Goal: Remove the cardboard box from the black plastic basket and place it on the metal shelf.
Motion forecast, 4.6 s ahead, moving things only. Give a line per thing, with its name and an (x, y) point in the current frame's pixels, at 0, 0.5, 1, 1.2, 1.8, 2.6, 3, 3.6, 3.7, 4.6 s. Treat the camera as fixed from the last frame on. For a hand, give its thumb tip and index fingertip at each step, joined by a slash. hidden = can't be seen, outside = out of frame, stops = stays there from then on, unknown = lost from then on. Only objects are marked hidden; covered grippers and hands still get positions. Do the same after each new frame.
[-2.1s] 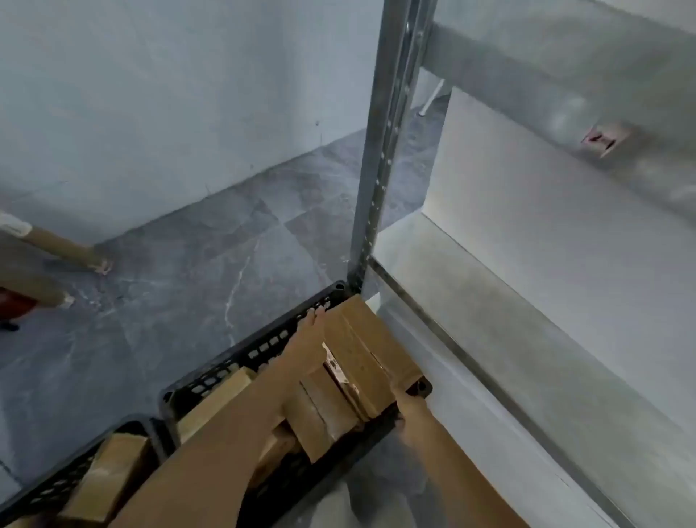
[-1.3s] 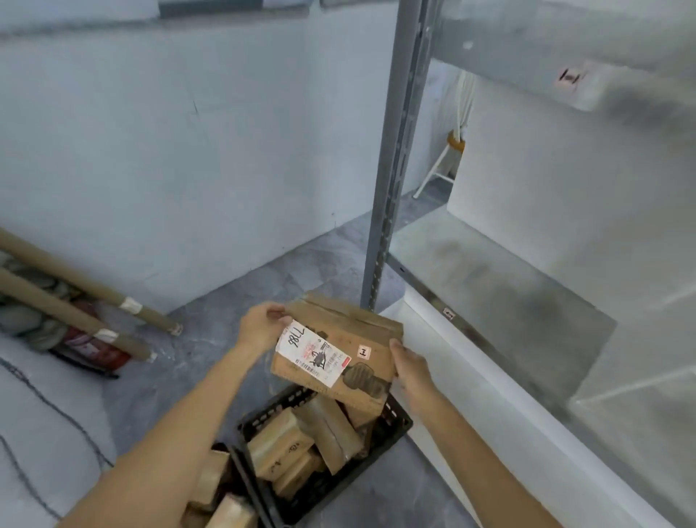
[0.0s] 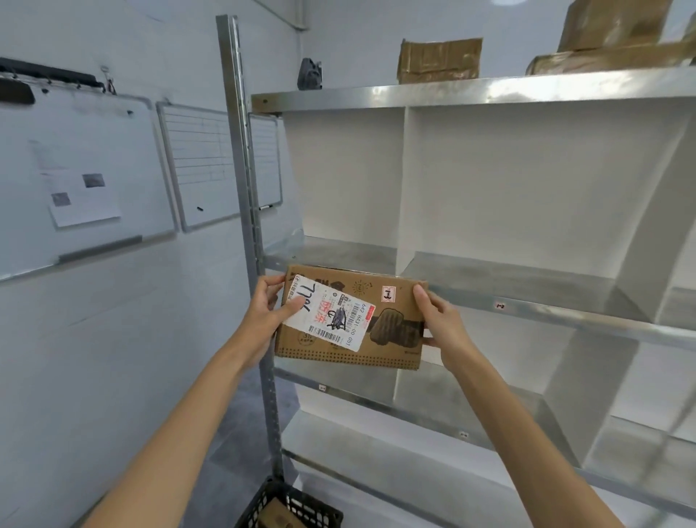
printed cardboard box with label marked 7786: (351, 318) (395, 320) (435, 295) (440, 298) (496, 296) (628, 369) outside outside outside outside
left hand: (302, 298)/(293, 281) (358, 349)/(346, 319) (408, 342)/(391, 328) (425, 343)/(401, 330) (467, 324)/(442, 306) (578, 362)/(578, 361) outside outside outside outside
right hand: (417, 286)/(410, 290) (434, 256)/(432, 251) (444, 281)/(473, 250) (461, 279)/(499, 238) (527, 282)/(548, 250) outside outside outside outside outside

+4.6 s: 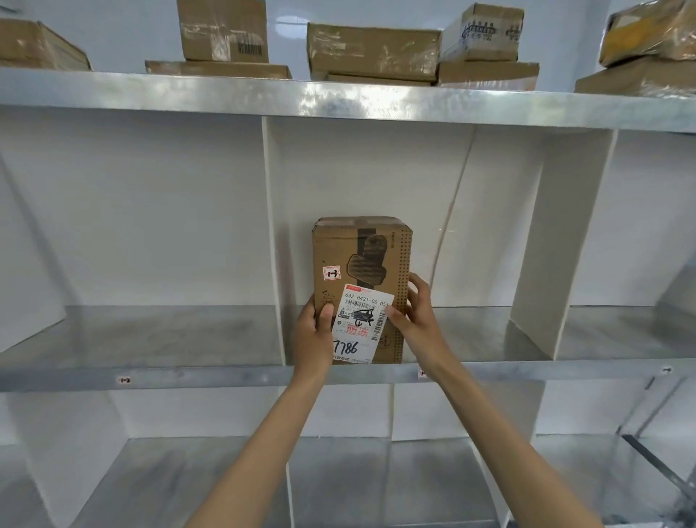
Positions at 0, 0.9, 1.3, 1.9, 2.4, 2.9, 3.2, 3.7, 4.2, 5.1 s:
printed cardboard box with label marked 7786: (360, 292) (348, 283) stops
left hand: (328, 300)/(333, 300) (316, 293)/(320, 303) (322, 292)/(319, 291) (331, 275)/(322, 242) (22, 409)/(0, 367) unknown
right hand: (386, 307)/(400, 275) (372, 303)/(385, 272) (374, 301)/(387, 270) (360, 272)/(373, 233) (156, 364)/(152, 314) outside outside outside outside outside

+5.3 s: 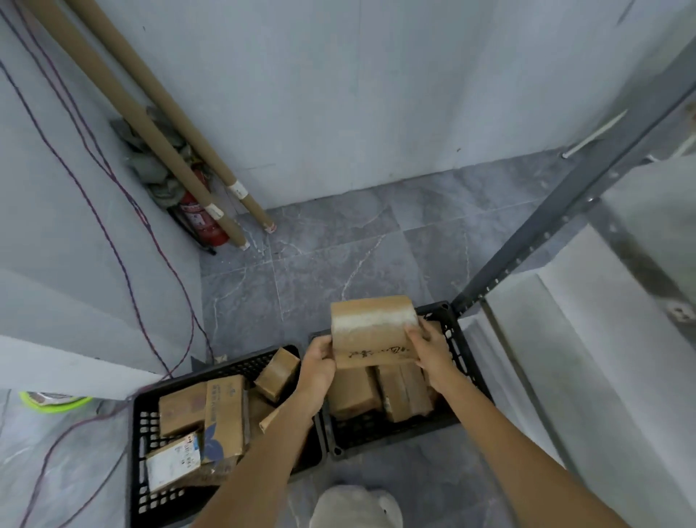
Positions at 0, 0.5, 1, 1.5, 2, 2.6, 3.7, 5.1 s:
small cardboard box with black calligraphy: (374, 331) outside hidden hidden hidden hidden hidden hidden
left hand: (332, 359)/(338, 342) outside unknown

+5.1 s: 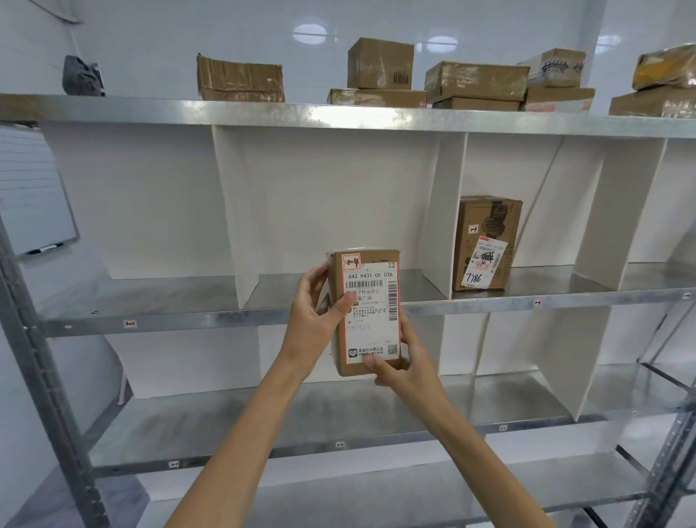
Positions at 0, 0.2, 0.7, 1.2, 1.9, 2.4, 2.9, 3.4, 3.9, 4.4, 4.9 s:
small cardboard box with black calligraphy: (367, 311) (376, 311) (444, 320) (658, 364) outside outside outside (682, 240) (636, 250) (625, 248) (624, 248)
left hand: (354, 296)/(336, 267) (375, 307)/(346, 266) (442, 337)/(421, 300) (641, 378)/(610, 330) outside outside outside (677, 247)/(658, 232) (632, 261)/(620, 245) (620, 258)/(611, 241) (622, 257)/(607, 243)
right hand: (363, 357)/(392, 304) (367, 355)/(397, 307) (464, 344)/(478, 312) (681, 393)/outside outside outside outside outside (649, 262)/(651, 247) (635, 259)/(639, 244) (638, 258)/(635, 245)

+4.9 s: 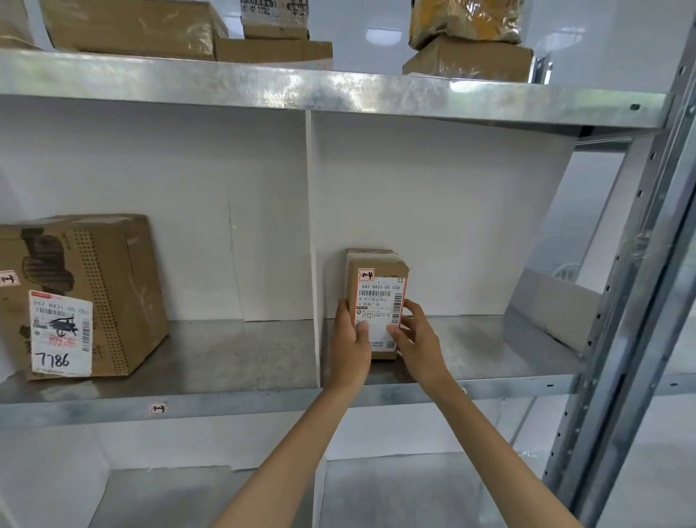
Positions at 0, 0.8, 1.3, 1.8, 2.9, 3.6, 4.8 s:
left hand: (361, 321)/(350, 295) (373, 307)/(345, 268) (313, 297)/(317, 249) outside unknown
right hand: (391, 323)/(396, 299) (414, 296)/(425, 276) (365, 271)/(370, 239) outside outside outside outside

